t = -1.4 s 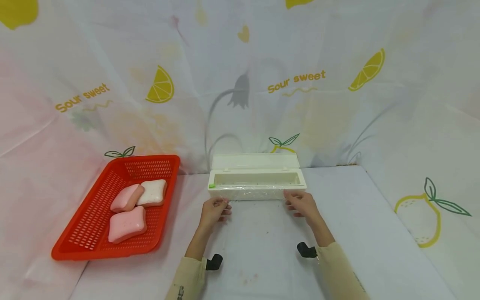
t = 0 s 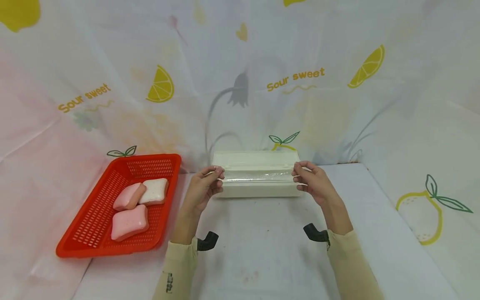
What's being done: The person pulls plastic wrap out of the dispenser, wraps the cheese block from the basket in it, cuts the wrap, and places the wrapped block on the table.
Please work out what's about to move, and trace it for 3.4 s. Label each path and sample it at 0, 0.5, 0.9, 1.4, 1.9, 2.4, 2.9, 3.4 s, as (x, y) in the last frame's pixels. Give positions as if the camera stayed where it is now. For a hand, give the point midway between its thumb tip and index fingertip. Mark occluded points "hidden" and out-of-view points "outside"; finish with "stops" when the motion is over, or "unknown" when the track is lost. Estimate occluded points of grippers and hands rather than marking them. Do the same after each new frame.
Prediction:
clear plastic wrap sheet: (259, 175) (260, 166) (260, 163) (260, 161) (261, 159) (261, 181) (258, 229) (260, 246)
left hand: (217, 171) (215, 160) (213, 152) (208, 146) (204, 144) (191, 191) (193, 268) outside
right hand: (291, 168) (296, 157) (302, 148) (308, 140) (317, 136) (324, 171) (320, 247) (307, 295)

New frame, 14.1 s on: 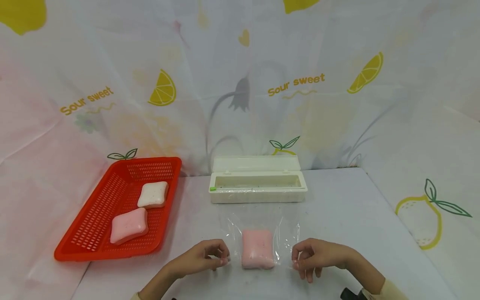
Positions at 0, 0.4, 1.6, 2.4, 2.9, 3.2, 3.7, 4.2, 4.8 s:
pink cheese block: (258, 248) (258, 248) (256, 248) (257, 246) (257, 221) (256, 214) (256, 210) stops
clear plastic wrap sheet: (259, 232) (257, 231) (256, 229) (257, 229) (259, 213) (258, 208) (255, 202) (254, 202) (247, 203)
left hand: (222, 262) (221, 248) (240, 253) (243, 251) (242, 218) (241, 206) (241, 199) (224, 192) (212, 189)
right hand: (292, 268) (289, 247) (270, 251) (263, 249) (261, 220) (261, 207) (260, 200) (264, 199) (271, 197)

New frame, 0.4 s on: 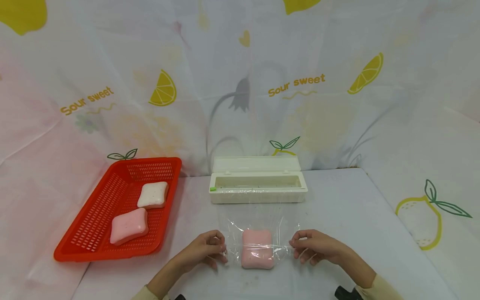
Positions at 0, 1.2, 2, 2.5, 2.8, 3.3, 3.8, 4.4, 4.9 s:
pink cheese block: (257, 248) (257, 248) (257, 246) (257, 221) (256, 214) (256, 210) stops
clear plastic wrap sheet: (259, 232) (257, 229) (259, 229) (261, 213) (260, 209) (256, 203) (255, 202) (249, 203) (249, 203)
left hand: (221, 248) (240, 253) (243, 251) (243, 218) (241, 207) (241, 200) (224, 193) (213, 190) (213, 189)
right hand: (289, 247) (270, 251) (263, 249) (262, 221) (261, 208) (261, 200) (264, 200) (271, 197) (269, 193)

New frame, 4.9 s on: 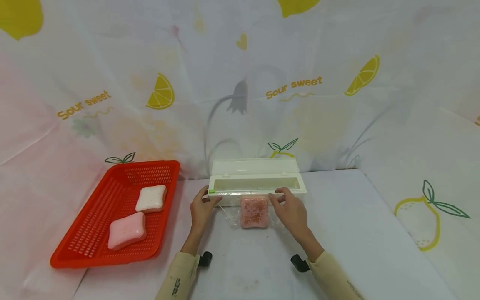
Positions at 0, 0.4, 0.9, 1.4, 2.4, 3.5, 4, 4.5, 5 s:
green slide cutter: (211, 193) (211, 193) (211, 193) (211, 192) (241, 190) (290, 188) (302, 188) stops
right hand: (267, 195) (236, 189) (214, 188) (206, 192) (236, 191) (286, 190) (299, 189) (300, 187) (302, 193)

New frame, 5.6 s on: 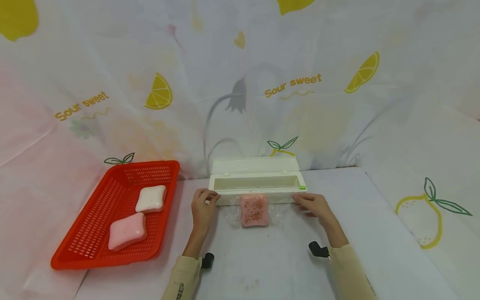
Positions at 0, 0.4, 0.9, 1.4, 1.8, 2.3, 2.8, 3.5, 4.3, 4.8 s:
pink cheese block: (254, 210) (254, 210) (254, 210) (255, 211) (255, 212) (255, 214) (255, 215) (254, 220) (257, 252) (257, 253)
clear plastic wrap sheet: (254, 209) (254, 210) (255, 210) (255, 211) (255, 212) (255, 214) (255, 215) (254, 220) (257, 251) (257, 252)
left hand: (214, 196) (215, 197) (222, 207) (229, 219) (233, 223) (236, 219) (236, 217) (239, 208) (254, 231) (250, 230)
right hand: (291, 198) (291, 198) (288, 206) (281, 218) (278, 222) (272, 225) (266, 218) (261, 236) (252, 273) (249, 281)

